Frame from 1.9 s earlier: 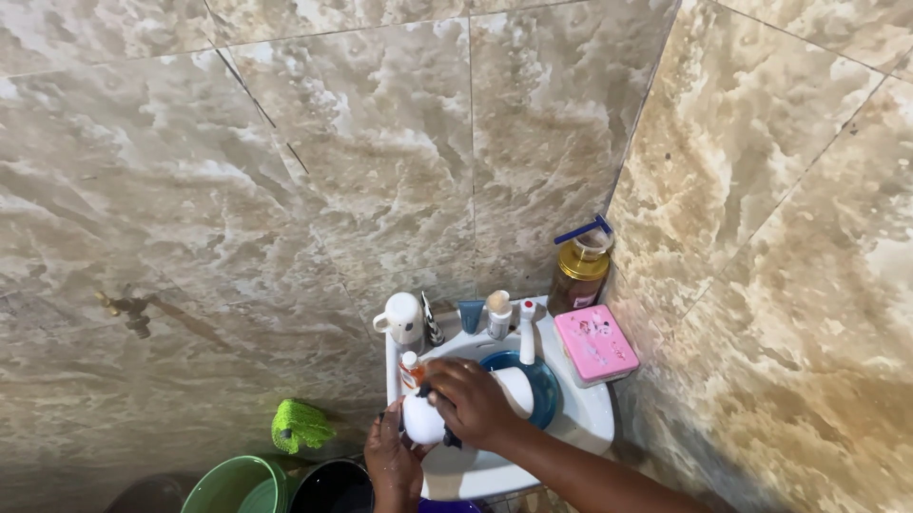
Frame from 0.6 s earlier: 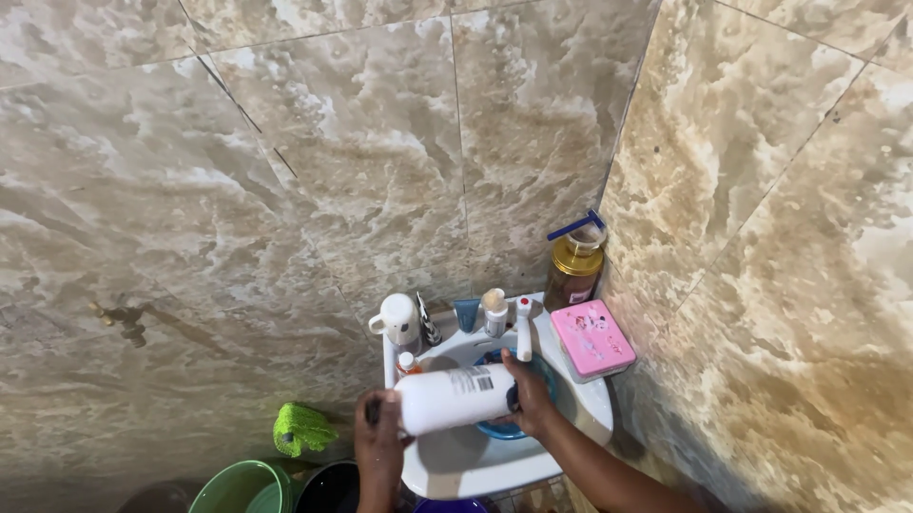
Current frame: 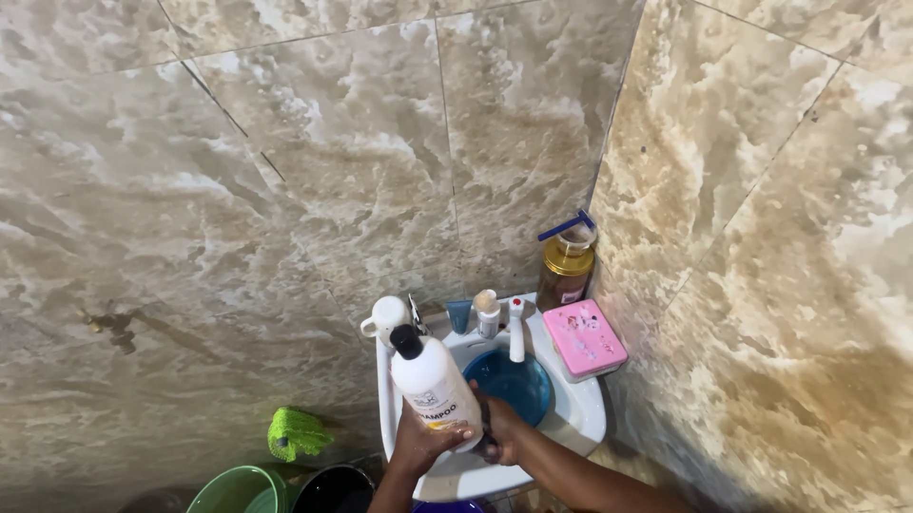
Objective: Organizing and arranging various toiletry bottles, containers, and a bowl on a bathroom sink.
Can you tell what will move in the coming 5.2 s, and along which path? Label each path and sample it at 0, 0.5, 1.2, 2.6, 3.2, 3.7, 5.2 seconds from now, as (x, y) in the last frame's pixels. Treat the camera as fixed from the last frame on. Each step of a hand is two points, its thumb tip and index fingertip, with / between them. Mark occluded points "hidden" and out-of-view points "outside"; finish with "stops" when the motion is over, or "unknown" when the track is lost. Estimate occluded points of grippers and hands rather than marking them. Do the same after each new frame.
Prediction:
white shampoo bottle with black cap: (435, 390) (446, 389) (471, 373) (470, 361) (477, 370) (473, 385) (478, 388)
dark scrubbing cloth: (484, 419) (469, 418) hidden hidden hidden (478, 334) (503, 313)
left hand: (473, 432)/(456, 379) (460, 406)/(437, 381) (437, 403)/(471, 412) (423, 396)/(447, 391) (488, 441)/(470, 385) (489, 438)/(448, 371) (486, 451)/(455, 372)
right hand: (475, 379)/(449, 414) (474, 376)/(465, 382) (444, 462)/(430, 457) (438, 442)/(435, 425) (447, 400)/(453, 398) (460, 338)/(464, 330) (478, 338)/(480, 318)

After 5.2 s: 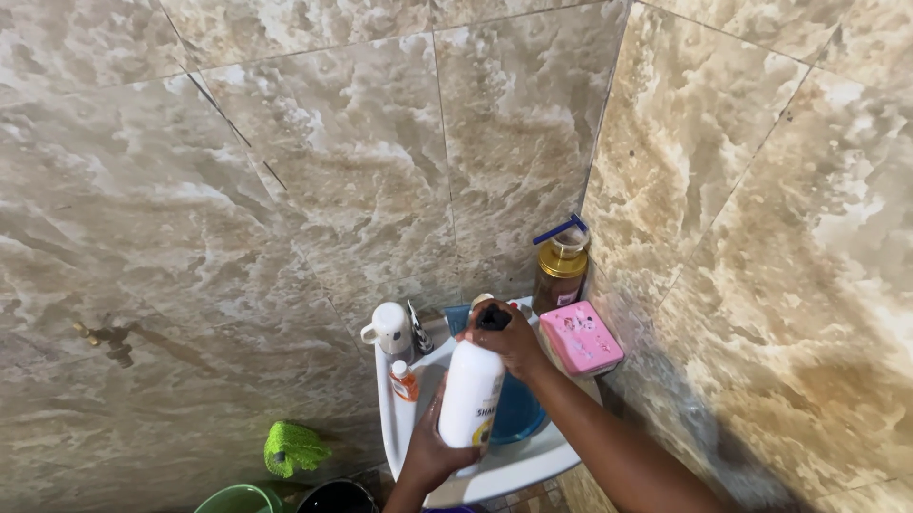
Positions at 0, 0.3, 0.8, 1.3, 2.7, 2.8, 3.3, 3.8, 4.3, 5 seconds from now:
white shampoo bottle with black cap: (472, 392) (464, 387) (466, 369) (475, 392) (443, 363) (444, 367) (459, 396) (447, 369) (464, 382) (456, 370)
dark scrubbing cloth: (494, 316) (493, 336) (436, 417) (465, 340) hidden hidden (447, 370) hidden hidden (515, 409)
left hand: (482, 453)/(449, 377) (473, 438)/(437, 368) (478, 441)/(455, 398) (464, 433)/(439, 381) (417, 395)/(442, 383) (416, 396)/(446, 386) (422, 395)/(465, 387) (421, 385)/(467, 390) (466, 403)/(461, 382) (489, 399)/(444, 368)
right hand: (470, 341)/(472, 322) (468, 337)/(485, 324) (436, 419)/(429, 405) (466, 347)/(480, 341) (447, 415)/(435, 383) (437, 438)/(418, 416) (441, 387)/(435, 371) (443, 458)/(443, 448) (509, 392)/(493, 385) (512, 386)/(491, 385)

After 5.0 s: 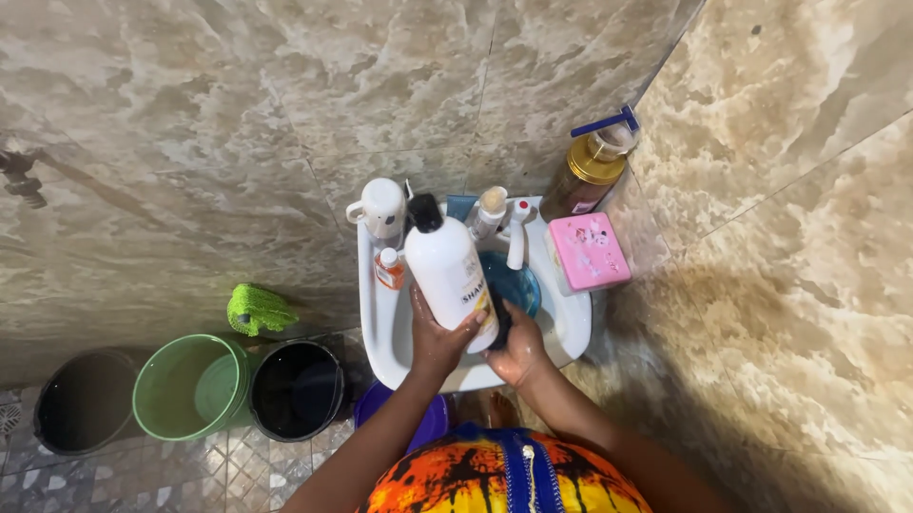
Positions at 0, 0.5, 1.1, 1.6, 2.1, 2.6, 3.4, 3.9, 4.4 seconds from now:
white shampoo bottle with black cap: (451, 278) (461, 279) (469, 288) (475, 296) (471, 295) (471, 303) (457, 292) (441, 318) (441, 325)
dark scrubbing cloth: (502, 325) hidden hidden hidden hidden (502, 256) (457, 267) (420, 276) (398, 281)
left hand: (484, 315)/(437, 273) (494, 320)/(435, 272) (501, 335)/(444, 284) (497, 340)/(442, 288) (492, 337)/(441, 287) (487, 354)/(442, 292) (464, 342)/(442, 310) (464, 345)/(425, 303) (464, 348)/(430, 307)
right hand: (504, 300)/(481, 296) (495, 310)/(471, 300) (494, 309)/(470, 302) (492, 315)/(470, 311) (484, 317)/(462, 313) (510, 266)/(497, 256) (445, 344)/(428, 343) (409, 284)/(394, 271) (384, 282)/(375, 280)

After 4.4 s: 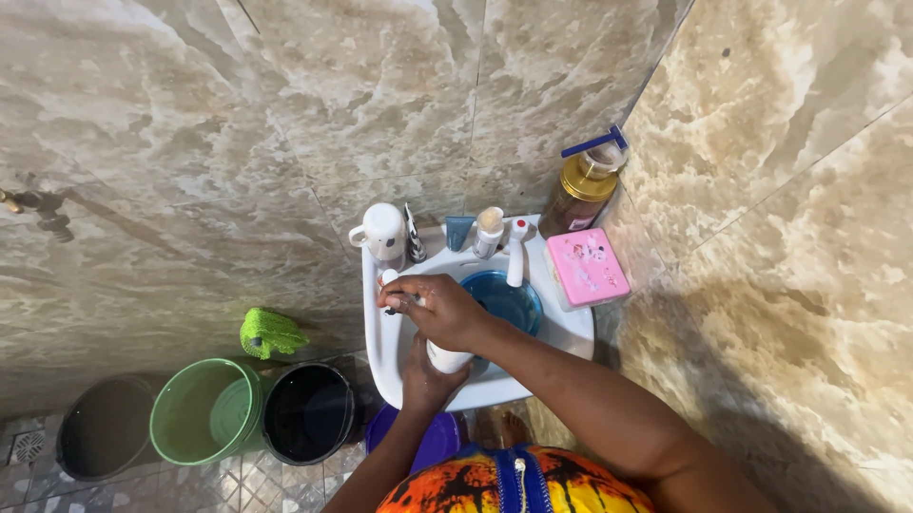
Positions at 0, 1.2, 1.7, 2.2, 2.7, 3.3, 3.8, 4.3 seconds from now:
dark scrubbing cloth: (401, 304) (432, 298) (492, 298) (486, 367) (471, 366) stops
left hand: (470, 366)/(436, 326) (467, 372)/(428, 326) (466, 368)/(428, 330) (461, 363)/(415, 328) stops
right hand: (388, 304)/(379, 303) (411, 293)/(400, 297) (499, 273)/(476, 270) (480, 381)/(471, 350) (480, 378)/(474, 373) (476, 333)/(472, 328) (474, 312)/(471, 311) (496, 291)/(491, 296)

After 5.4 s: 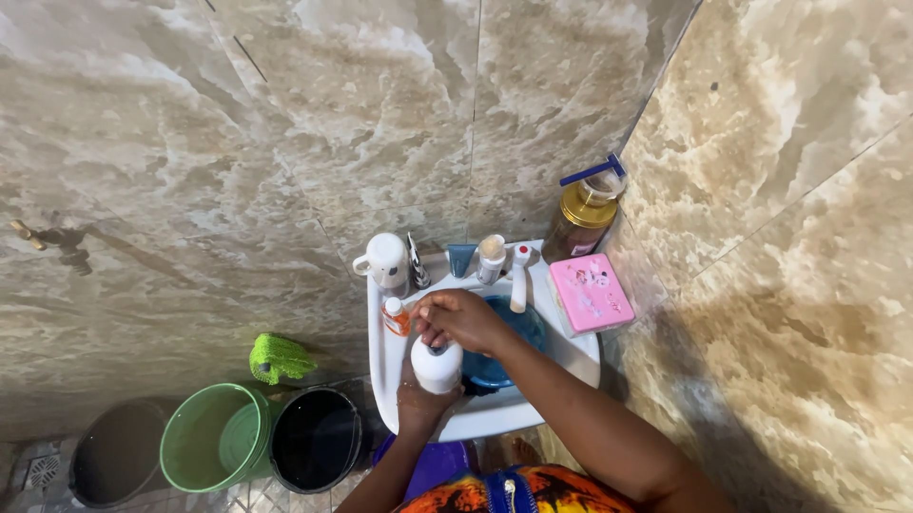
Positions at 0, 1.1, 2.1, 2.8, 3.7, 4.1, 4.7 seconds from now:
right hand: (422, 311)/(412, 322) (470, 341)/(466, 341) (434, 299)/(423, 307) (450, 311)/(443, 307) (476, 296)/(472, 301) (406, 305)/(397, 321) (468, 321)/(467, 321)

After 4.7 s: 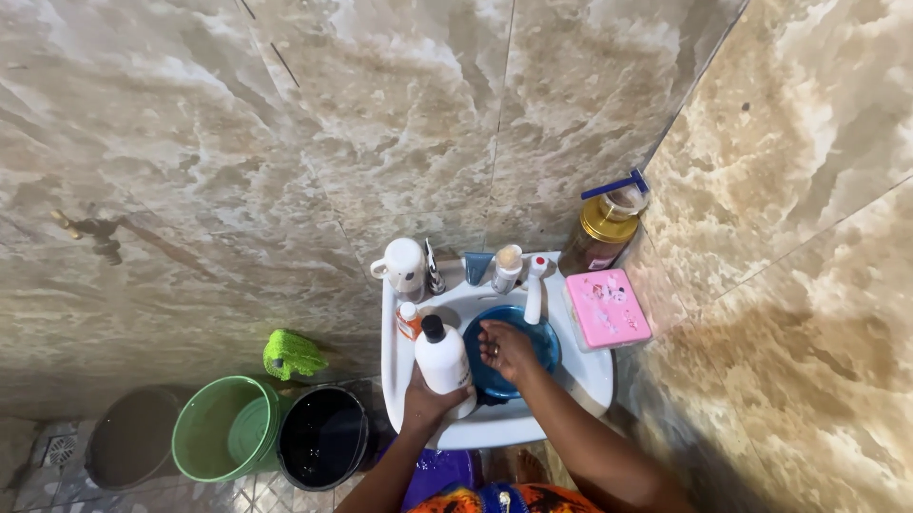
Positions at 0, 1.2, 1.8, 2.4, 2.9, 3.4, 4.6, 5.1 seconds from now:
white shampoo bottle with black cap: (444, 363) (461, 329) (469, 320) (472, 339) (446, 386) (441, 414) (460, 377) (446, 393)
left hand: (470, 393)/(439, 353) (445, 326)/(464, 320) (437, 332)/(464, 335) (455, 353)/(498, 360) (434, 367)/(464, 366) (435, 363)/(455, 363) (431, 341)/(451, 339) (445, 349)/(459, 353)
right hand: (485, 324)/(483, 324) (454, 324)/(444, 320) (465, 364)/(492, 320) (486, 357)/(481, 308) (480, 334)/(475, 341) (491, 321)/(485, 327) (473, 330)/(461, 334) (469, 335)/(464, 339)

